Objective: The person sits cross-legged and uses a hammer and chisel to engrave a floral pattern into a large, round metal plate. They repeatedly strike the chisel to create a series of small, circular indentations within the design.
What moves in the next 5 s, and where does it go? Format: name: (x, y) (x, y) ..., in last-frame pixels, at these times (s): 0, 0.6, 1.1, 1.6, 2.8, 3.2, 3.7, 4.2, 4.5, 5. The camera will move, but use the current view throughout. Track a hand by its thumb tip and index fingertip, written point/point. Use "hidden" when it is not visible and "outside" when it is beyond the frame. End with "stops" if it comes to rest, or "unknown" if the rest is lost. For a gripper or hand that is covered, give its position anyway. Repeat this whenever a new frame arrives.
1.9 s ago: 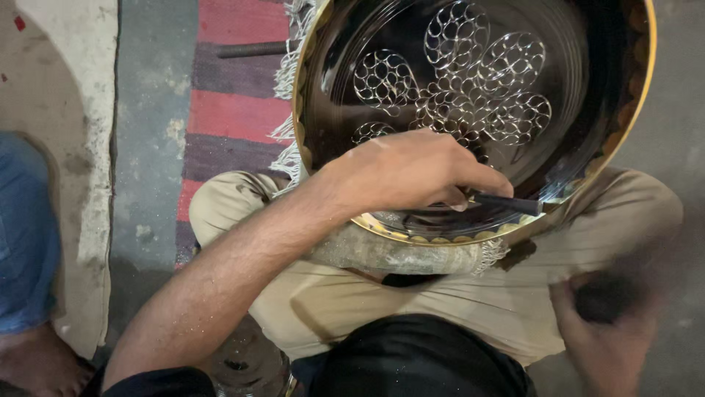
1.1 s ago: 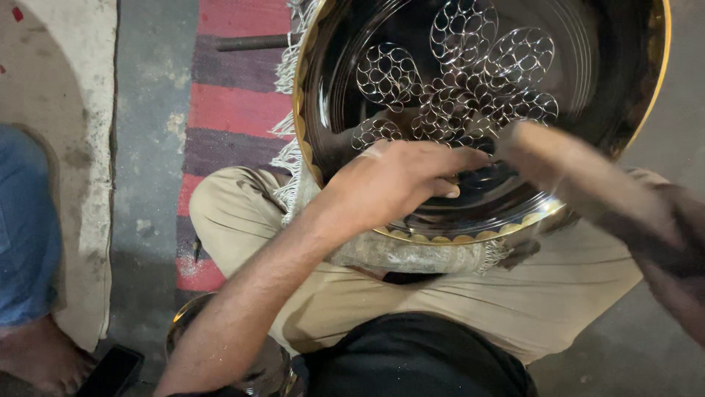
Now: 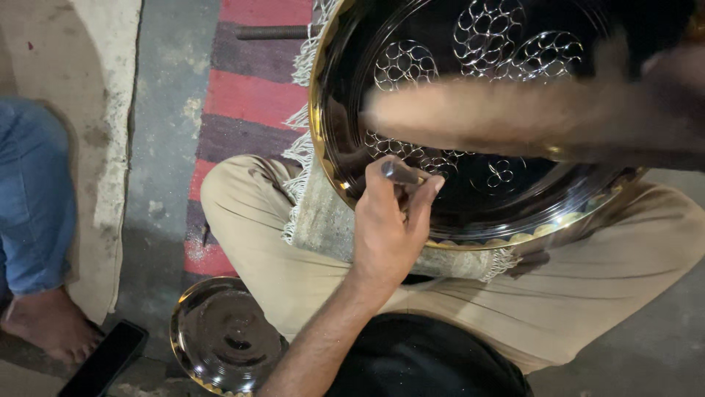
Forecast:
dark metal chisel: (408, 174) (430, 179) (502, 198) (500, 179) (522, 181) (484, 150) (418, 174) (397, 200) (410, 177) (452, 164)
wooden mallet stick: (540, 121) (553, 147) (633, 226) (645, 242) (693, 260) (689, 148) (584, 131) (515, 151) (515, 137) (601, 100)
left hand: (437, 184)/(406, 168) (449, 187)/(430, 172) (477, 213)/(515, 179) (480, 190)/(518, 151) (475, 192)/(523, 161) (463, 181)/(478, 139) (444, 182)/(421, 166) (426, 186)/(406, 176) (439, 178)/(421, 173) (453, 185)/(449, 143)
right hand: (605, 113)/(597, 107) (604, 132)/(603, 121) (608, 253)/(618, 239) (572, 283)/(627, 272) (615, 279)/(639, 280) (654, 206)/(660, 216) (623, 135)/(629, 136) (581, 121)/(589, 113) (594, 134)/(605, 121) (594, 146)/(612, 125)

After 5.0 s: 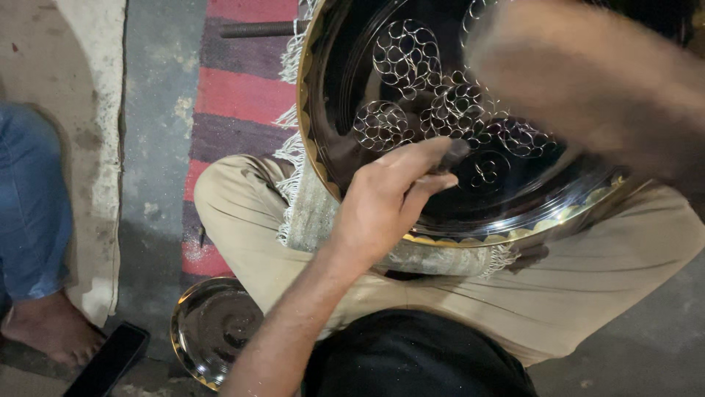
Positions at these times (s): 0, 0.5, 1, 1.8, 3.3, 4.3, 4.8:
dark metal chisel: (449, 158) (495, 193) (517, 188) (489, 150) (405, 181) (496, 168) (531, 182)
wooden mallet stick: (600, 88) (687, 260) (612, 235) (625, 165) (488, 121) (622, 193) (681, 254)
left hand: (451, 179)/(446, 137) (465, 204)/(503, 173) (472, 200)/(520, 172) (465, 176)/(487, 129) (439, 172)/(415, 173) (483, 188)/(513, 148) (487, 189)/(540, 160)
right hand: (593, 135)/(611, 113) (592, 263)/(625, 245) (581, 297)/(635, 273) (643, 226)/(645, 212) (596, 113)/(618, 84) (596, 208)/(626, 177) (608, 278)/(632, 269)

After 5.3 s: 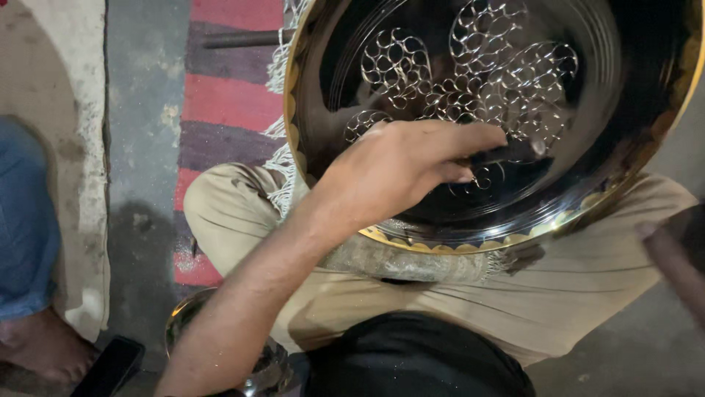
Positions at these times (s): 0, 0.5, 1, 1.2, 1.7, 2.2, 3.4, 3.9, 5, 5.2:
dark metal chisel: (503, 153) (425, 154) (399, 169) (396, 172) (400, 192) (327, 142) (544, 203) (544, 208) (519, 149) (524, 159)
wooden mallet stick: (694, 234) (550, 82) (543, 102) (483, 94) (514, 140) (596, 140) (585, 256) (620, 299) (623, 194) (636, 197)
left hand: (471, 177)/(500, 130) (440, 169)/(423, 141) (437, 167)/(403, 157) (433, 175)/(400, 165) (433, 171)/(424, 159) (369, 154)/(336, 131) (504, 189)/(551, 197) (506, 182)/(555, 194) (491, 173)/(523, 130) (491, 180)/(528, 137)
right hand: (636, 251)/(640, 238) (621, 160)/(634, 145) (602, 129)/(621, 106) (594, 124)/(615, 98) (597, 124)/(625, 94) (597, 221)/(645, 196) (513, 299)/(575, 280) (535, 289)/(601, 285) (621, 281)/(628, 268) (625, 289)/(634, 281)

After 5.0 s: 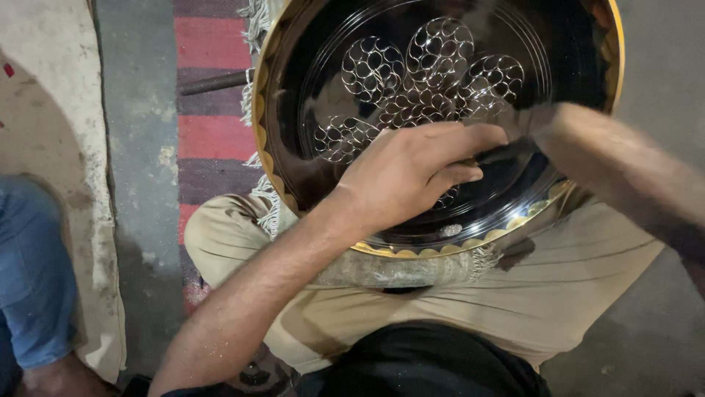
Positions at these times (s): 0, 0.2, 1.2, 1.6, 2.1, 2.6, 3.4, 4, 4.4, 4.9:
dark metal chisel: (504, 147) (511, 155) (550, 160) (549, 165) (525, 145) (443, 151) (530, 164) (390, 172) (281, 229) (292, 218)
wooden mallet stick: (628, 176) (641, 178) (679, 290) (680, 295) outside (593, 81) (649, 133) (700, 180) (618, 57) (597, 87)
large black gold-rimmed engraved plate: (435, 103) (435, 103) (435, 103) (435, 103) (435, 103) (435, 103) (435, 103) (435, 103) (438, 91) (431, 88)
left hand: (481, 173)/(505, 128) (483, 179)/(512, 134) (500, 179)/(548, 146) (504, 175)/(552, 146) (496, 167)/(521, 121) (462, 165)/(446, 132) (493, 182)/(526, 142) (406, 191)/(402, 148) (310, 241)/(293, 221) (326, 236)/(313, 219)
right hand: (640, 266)/(645, 251) (646, 273)/(655, 264) (594, 292)/(666, 280) (611, 268)/(635, 277) (639, 202)/(640, 211) (541, 97)/(556, 94) (621, 199)/(639, 190) (619, 222)/(651, 215) (559, 161)/(616, 117) (537, 170)/(586, 128)

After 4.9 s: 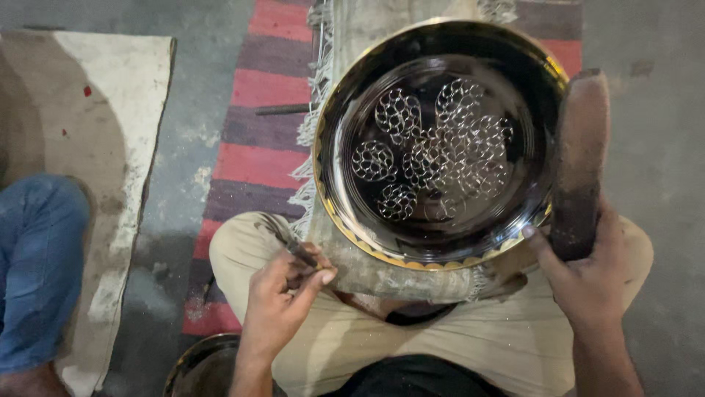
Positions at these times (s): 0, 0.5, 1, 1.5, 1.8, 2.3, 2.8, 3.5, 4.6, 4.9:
dark metal chisel: (297, 251) (313, 248) (393, 179) (409, 180) (406, 199) (447, 186) (425, 167) (520, 226) (462, 179) (422, 192)
wooden mallet stick: (579, 165) (554, 174) (540, 197) (542, 166) (507, 165) (553, 148) (593, 168) (658, 313) (587, 158) (535, 144)
left hand: (328, 273)/(317, 255) (330, 268)/(323, 246) (417, 194)/(394, 167) (434, 189)/(408, 174) (438, 197)/(417, 178) (458, 203)/(451, 165) (448, 185)/(427, 146) (481, 217)/(525, 214) (454, 201)/(456, 165) (445, 204)/(425, 183)
right hand: (530, 232)/(572, 199) (509, 230)/(550, 198) (505, 259)/(544, 214) (607, 204)/(592, 152) (584, 172)/(573, 127) (547, 162)/(549, 128) (560, 205)/(574, 183) (574, 322)/(641, 296) (613, 212)/(601, 212) (588, 190)/(581, 188)

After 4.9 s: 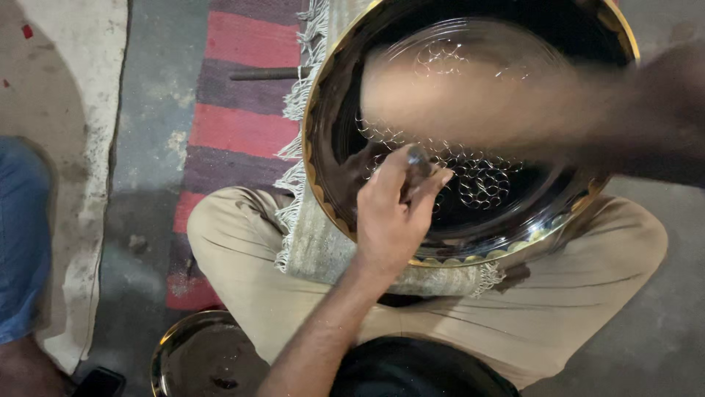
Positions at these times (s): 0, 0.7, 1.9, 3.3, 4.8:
dark metal chisel: (420, 163) hidden (520, 193) (439, 162) (519, 216)
wooden mallet stick: (540, 110) (499, 172) (609, 254) (563, 138) (601, 276)
left hand: (444, 177)/(424, 153) (423, 190)/(423, 177) (484, 196)/(528, 176) (447, 179)/(433, 147) (489, 201)/(532, 206)
right hand: (588, 163)/(581, 159) (570, 175)/(571, 159) (554, 311)/(594, 293) (609, 187)/(616, 195) (565, 316)/(621, 303)

